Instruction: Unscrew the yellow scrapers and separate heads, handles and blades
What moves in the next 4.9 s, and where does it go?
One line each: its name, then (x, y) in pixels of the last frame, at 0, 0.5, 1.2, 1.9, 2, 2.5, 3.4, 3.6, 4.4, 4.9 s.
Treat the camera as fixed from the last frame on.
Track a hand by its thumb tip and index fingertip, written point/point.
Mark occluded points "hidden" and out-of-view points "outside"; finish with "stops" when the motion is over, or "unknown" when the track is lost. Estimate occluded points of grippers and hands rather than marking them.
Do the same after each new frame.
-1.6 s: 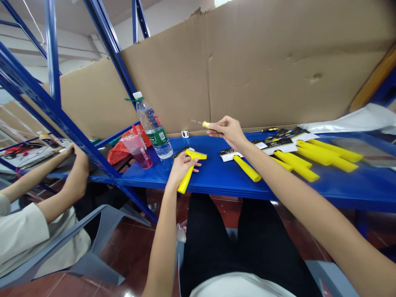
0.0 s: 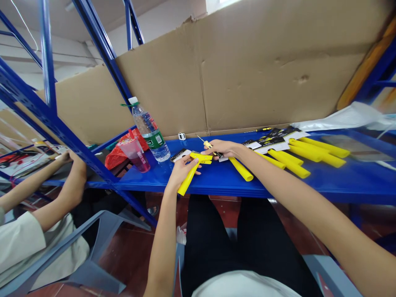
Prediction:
yellow and black screwdriver: (208, 146) (209, 147) (203, 153) (213, 143) (213, 142) (222, 137) (232, 124) (242, 111) (224, 113) (219, 120)
yellow scraper handle: (189, 176) (189, 174) (171, 167) (183, 164) (183, 163) (172, 152) (171, 156) stops
yellow scraper head plate: (204, 161) (215, 161) stops
yellow scraper with blade: (240, 168) (240, 168) (240, 168) (240, 168) (240, 168) (240, 168) (233, 159) (228, 153) (202, 147) (198, 145)
black and white card sleeve: (223, 158) (223, 158) (223, 158) (223, 158) (223, 158) (223, 158) (224, 143) (220, 131) (208, 152) (203, 151)
left hand: (201, 159)/(199, 156) (198, 156)/(196, 154) (185, 156)/(181, 153) (192, 163)/(192, 153) (191, 162)/(192, 154) (183, 147)/(181, 143) (230, 164)/(216, 152) (235, 163)/(218, 149) (215, 159)/(217, 159) (191, 153)/(192, 156)
right hand: (197, 157)/(207, 150) (202, 159)/(207, 150) (197, 168)/(203, 157) (209, 153)/(213, 147) (209, 151)/(213, 146) (218, 147)/(223, 140) (220, 139)/(230, 134) (219, 124)/(237, 119) (202, 128)/(221, 121) (198, 124)/(215, 122)

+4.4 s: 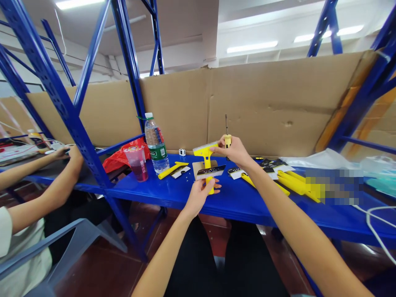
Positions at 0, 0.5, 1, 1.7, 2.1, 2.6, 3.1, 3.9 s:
yellow and black screwdriver: (228, 140) (221, 144) (224, 148) (240, 148) (239, 150) (237, 150) (226, 149) (219, 163)
yellow scraper with blade: (208, 166) (203, 164) (211, 166) (215, 152) (216, 155) (216, 157) (208, 165) (191, 183)
black and white card sleeve: (209, 171) (204, 169) (212, 177) (186, 158) stops
black and white card sleeve: (181, 172) (181, 172) (181, 172) (181, 172) (183, 166) (186, 147) (185, 152) (185, 158)
left hand: (216, 179)/(216, 179) (194, 170)/(193, 173) (208, 182)/(202, 188) (184, 157)/(180, 164) (189, 168)/(181, 161) (184, 147)/(184, 149) (211, 156)/(206, 157) (198, 171)/(196, 171)
right hand: (208, 149)/(224, 146) (203, 145)/(218, 146) (207, 146)/(220, 149) (228, 143)/(233, 146) (225, 144)/(233, 147) (223, 145)/(231, 148) (208, 147)/(220, 151) (217, 164)/(217, 164)

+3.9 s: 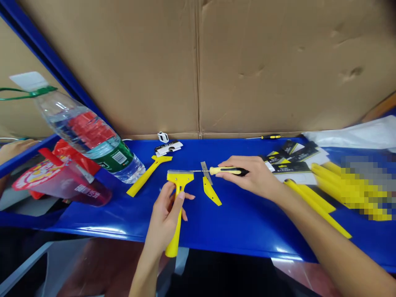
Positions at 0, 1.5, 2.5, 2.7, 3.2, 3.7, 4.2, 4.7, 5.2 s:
yellow and black screwdriver: (222, 171) (217, 179) (220, 182) (222, 179) (221, 180) (219, 180) (221, 180) (226, 176) (224, 175)
left hand: (185, 190)/(183, 186) (185, 187)/(186, 183) (191, 194)/(182, 190) (191, 196)/(182, 189) (191, 195)/(183, 188) (190, 196)/(184, 188) (192, 196)/(186, 190) (192, 197)/(189, 191) (193, 196)/(190, 190)
right hand: (217, 173)/(217, 171) (218, 178)/(215, 177) (217, 181)/(217, 182) (217, 180)/(217, 182) (217, 181)/(216, 182) (217, 181)/(216, 180) (218, 175)/(218, 175) (219, 177)/(223, 161) (219, 177)/(226, 164)

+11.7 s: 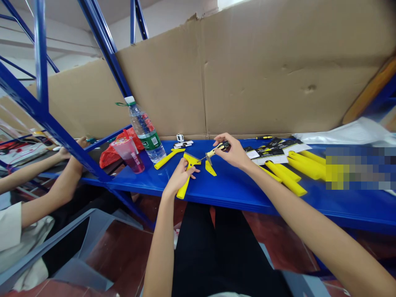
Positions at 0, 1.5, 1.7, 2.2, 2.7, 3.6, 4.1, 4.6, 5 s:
yellow and black screwdriver: (215, 150) (211, 150) (211, 150) (211, 150) (204, 143) stops
right hand: (214, 149)/(215, 141) (210, 147)/(214, 146) (209, 147)/(213, 146) (208, 145)/(212, 145) (201, 136)/(209, 128) (199, 139)/(207, 138) (201, 144)/(210, 133) (203, 139)/(207, 134) (205, 138)/(206, 134)

